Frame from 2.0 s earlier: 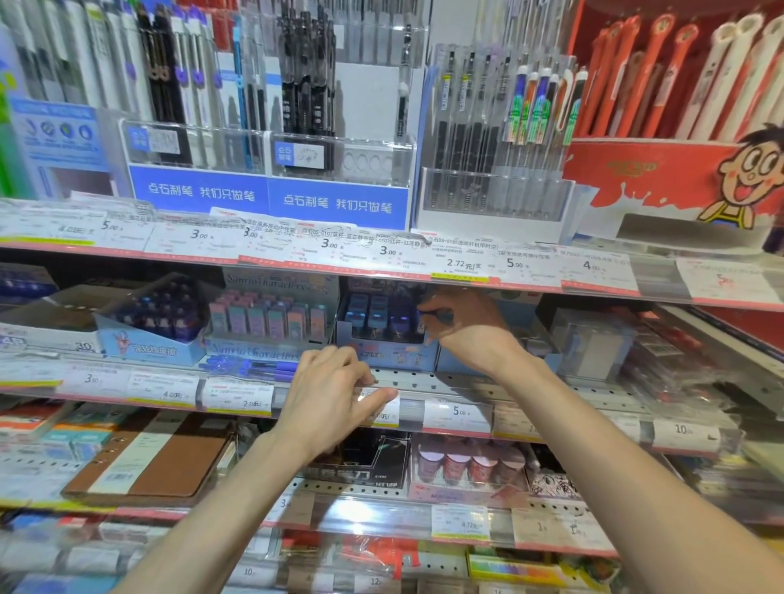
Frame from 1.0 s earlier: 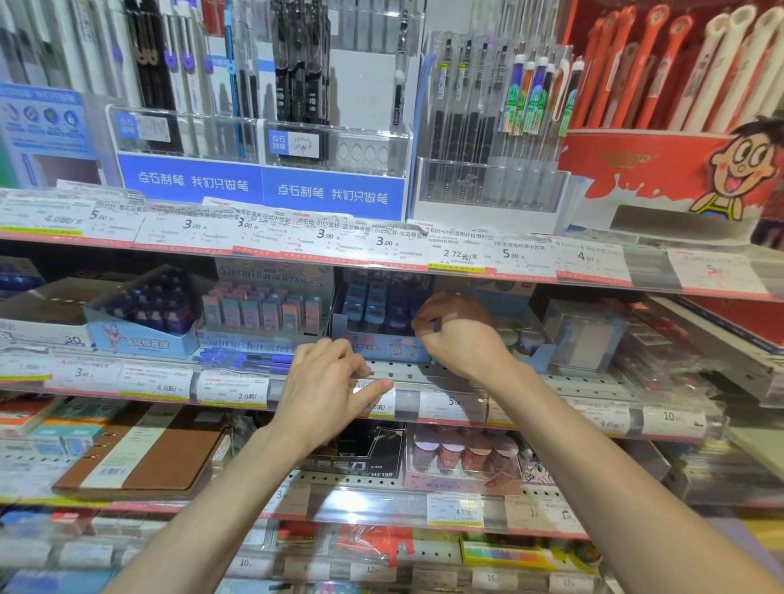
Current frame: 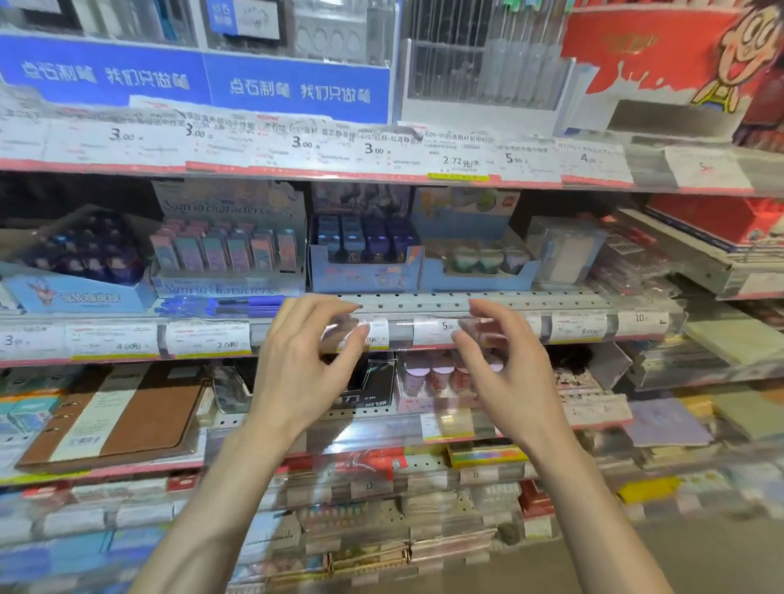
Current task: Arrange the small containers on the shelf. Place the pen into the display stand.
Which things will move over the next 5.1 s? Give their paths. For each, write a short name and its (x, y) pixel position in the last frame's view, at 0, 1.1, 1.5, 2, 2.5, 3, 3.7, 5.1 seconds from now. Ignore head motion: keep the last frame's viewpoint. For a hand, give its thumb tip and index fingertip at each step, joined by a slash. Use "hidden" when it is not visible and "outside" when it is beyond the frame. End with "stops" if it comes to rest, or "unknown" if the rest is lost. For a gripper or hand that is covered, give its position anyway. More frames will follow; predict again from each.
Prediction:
blue gel pen: (227, 303) (227, 303) (227, 303) (230, 303) (224, 285) (181, 281) (144, 48) outside
left hand: (358, 329)/(350, 313) (188, 394)/(187, 371) (117, 324)/(119, 299) (177, 292)/(190, 281) (179, 285)/(190, 269) (131, 285)/(145, 281) (113, 28)/(123, 15) (224, 31)/outside
right hand: (462, 334)/(470, 302) (343, 398)/(350, 375) (291, 321)/(295, 303) (264, 293)/(260, 291) (265, 279)/(257, 275) (223, 281)/(222, 278) (155, 76)/(149, 43) outside

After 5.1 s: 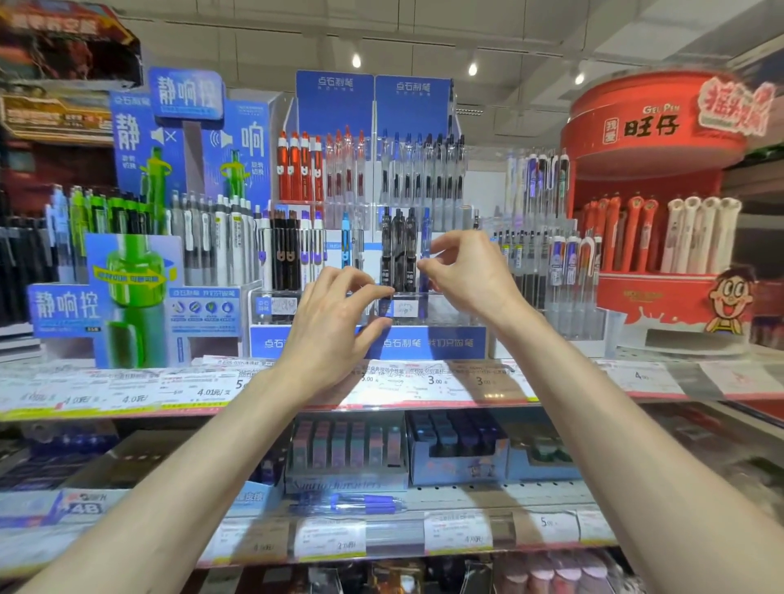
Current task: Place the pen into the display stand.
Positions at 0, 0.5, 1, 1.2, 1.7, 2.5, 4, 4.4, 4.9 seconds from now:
blue gel pen: (347, 502) (347, 502) (347, 502) (347, 502) (347, 502) (349, 503) (404, 445) (447, 342) (456, 227)
left hand: (389, 318)/(385, 286) (370, 319)/(371, 289) (277, 452)/(278, 438) (281, 512)/(283, 497) (298, 519)/(300, 496) (319, 509)/(320, 485) (390, 448)/(392, 430) (423, 346)/(414, 323) (395, 328)/(389, 293)
right hand: (419, 256)/(429, 246) (422, 278)/(433, 247) (447, 461)/(443, 443) (458, 508)/(456, 498) (420, 503)/(422, 495) (389, 511)/(391, 502) (421, 456)/(414, 443) (469, 362)/(470, 354) (447, 223)/(450, 224)

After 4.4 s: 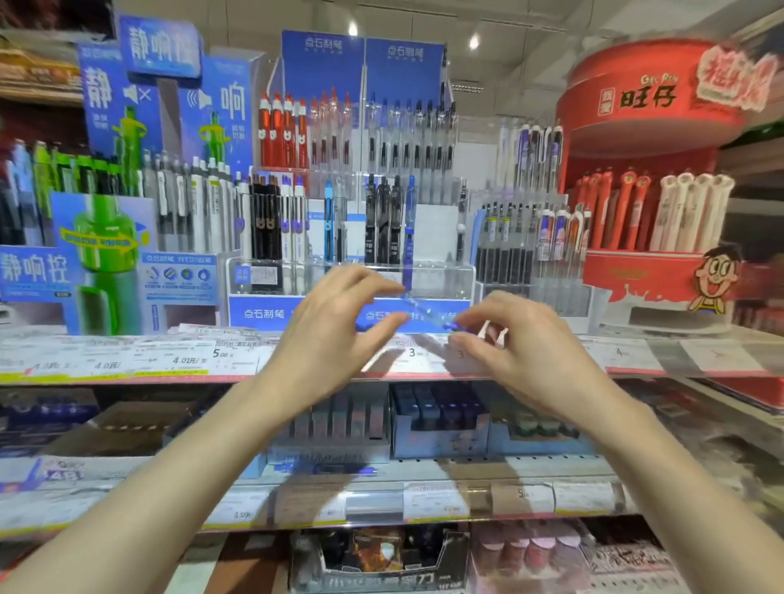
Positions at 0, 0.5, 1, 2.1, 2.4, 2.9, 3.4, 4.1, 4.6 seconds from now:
blue gel pen: (428, 314) (441, 196) (424, 208) (422, 232) stops
blue gel pen: (332, 473) (332, 473) (332, 473) (332, 473) (332, 473) (332, 473) (332, 473) (329, 457) (338, 450)
left hand: (403, 317)/(396, 294) (378, 300)/(372, 264) (380, 299)/(373, 263) (363, 302)/(363, 275) (310, 367)/(310, 345) (279, 490)/(283, 472) (290, 478)/(290, 484) (298, 466)/(304, 459) (308, 464)/(311, 451)
right hand: (450, 334)/(451, 326) (432, 191)/(436, 193) (413, 201)/(419, 207) (420, 249)/(432, 226) (429, 337)/(431, 319) (427, 484)/(430, 469) (356, 476)/(361, 480) (366, 461)/(358, 464) (386, 447)/(383, 445)

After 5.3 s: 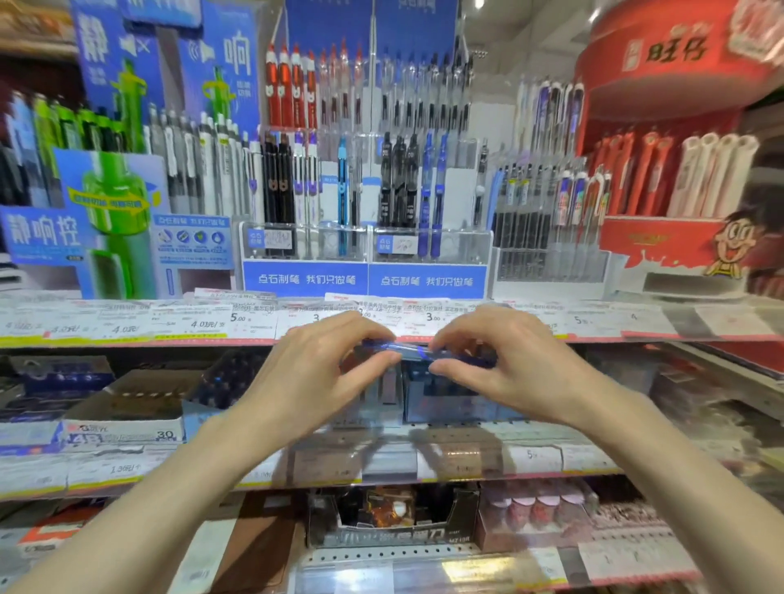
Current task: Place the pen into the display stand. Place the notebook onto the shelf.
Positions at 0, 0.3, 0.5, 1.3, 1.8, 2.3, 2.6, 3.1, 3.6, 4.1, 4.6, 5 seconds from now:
blue gel pen: (414, 352) (435, 268) (449, 210) (452, 199) (453, 197) (452, 207) stops
brown ring-bound notebook: (233, 543) (233, 543) (233, 543) (233, 543) (233, 543) (233, 543) (233, 543) (233, 543) (233, 543) (59, 545) (52, 534) (49, 522)
left hand: (398, 355)/(392, 339) (409, 279)/(407, 243) (401, 256)/(391, 194) (390, 259)/(392, 228) (390, 259)/(392, 229) (371, 299)/(370, 266) (308, 394)/(309, 366) (264, 585)/(265, 552) (205, 588)/(205, 568) (147, 566)/(144, 561) (167, 543)/(155, 538) (171, 505)/(176, 531)
right hand: (430, 365)/(429, 352) (454, 282)/(455, 277) (455, 226)/(459, 221) (457, 198)/(461, 189) (451, 200)/(460, 196) (451, 255)/(475, 213) (437, 383)/(453, 341) outside/(421, 578) (364, 588)/(370, 579) (277, 538)/(297, 538) (279, 537)/(298, 528) (274, 534)/(290, 523)

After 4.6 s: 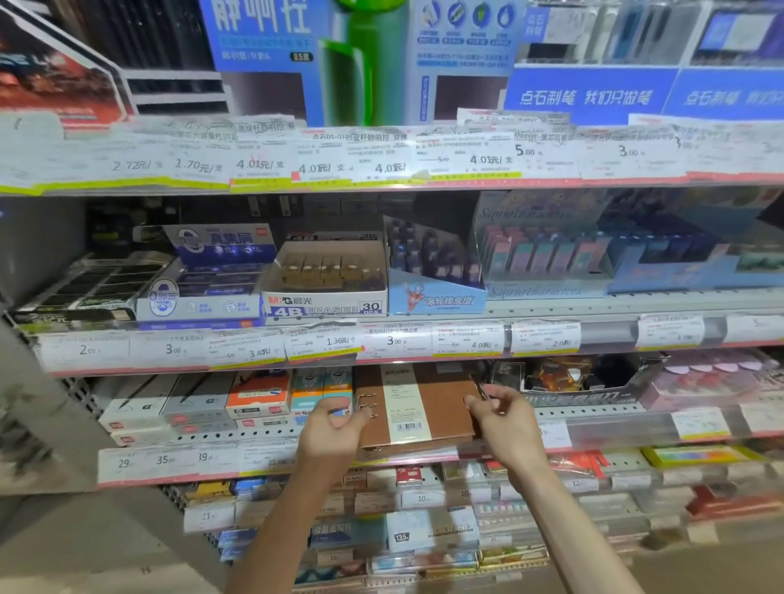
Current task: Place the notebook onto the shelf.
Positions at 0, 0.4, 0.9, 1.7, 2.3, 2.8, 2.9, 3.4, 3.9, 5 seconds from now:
brown ring-bound notebook: (416, 404) (429, 394) (396, 421) (390, 562) outside outside outside outside outside outside
left hand: (367, 406)/(349, 402) (366, 374)/(374, 396) (348, 388)/(348, 393) (369, 523)/(359, 520) (750, 536)/(731, 493) outside outside outside outside outside
right hand: (470, 401)/(481, 393) (470, 398)/(476, 389) (447, 423)/(454, 406) (475, 526)/(488, 509) outside outside outside outside outside outside

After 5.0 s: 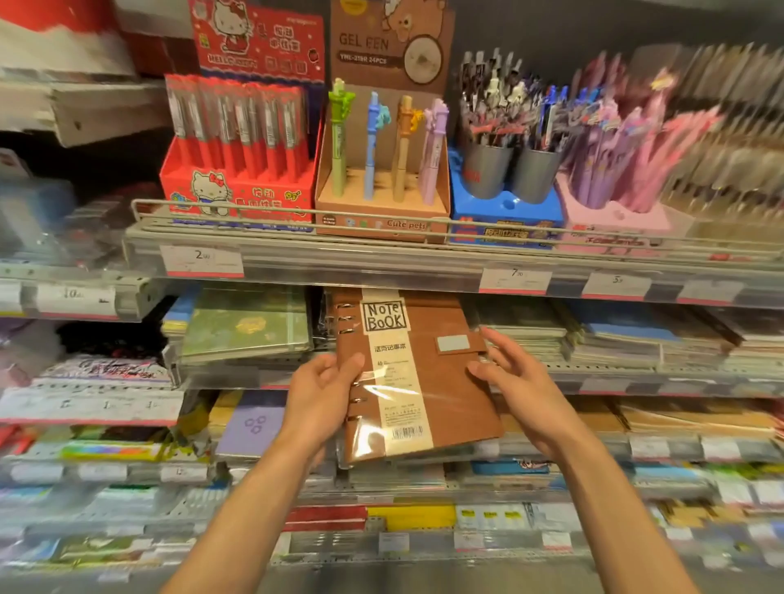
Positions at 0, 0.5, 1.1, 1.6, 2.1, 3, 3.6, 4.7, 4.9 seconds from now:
brown ring-bound notebook: (414, 371) (414, 345) (388, 322) (388, 325) (382, 308) stops
green floral notebook: (247, 321) (247, 321) (247, 321) (247, 321) (247, 321) (247, 321) (247, 321) (241, 347) (235, 379)
left hand: (360, 359)/(363, 363) (363, 342)/(348, 332) (345, 348)/(332, 304) (343, 345)/(333, 311) (336, 323)/(326, 290) (333, 336)/(323, 305) (190, 352)/(194, 349) (189, 358)/(194, 359) (184, 408)/(182, 403)
right hand: (468, 359)/(478, 325) (469, 361)/(477, 328) (435, 319)/(442, 302) (418, 362)/(440, 322) (413, 330)/(428, 303) (425, 333)/(446, 302) (391, 361)/(392, 353) (279, 381)/(283, 377) (279, 436)/(284, 425)

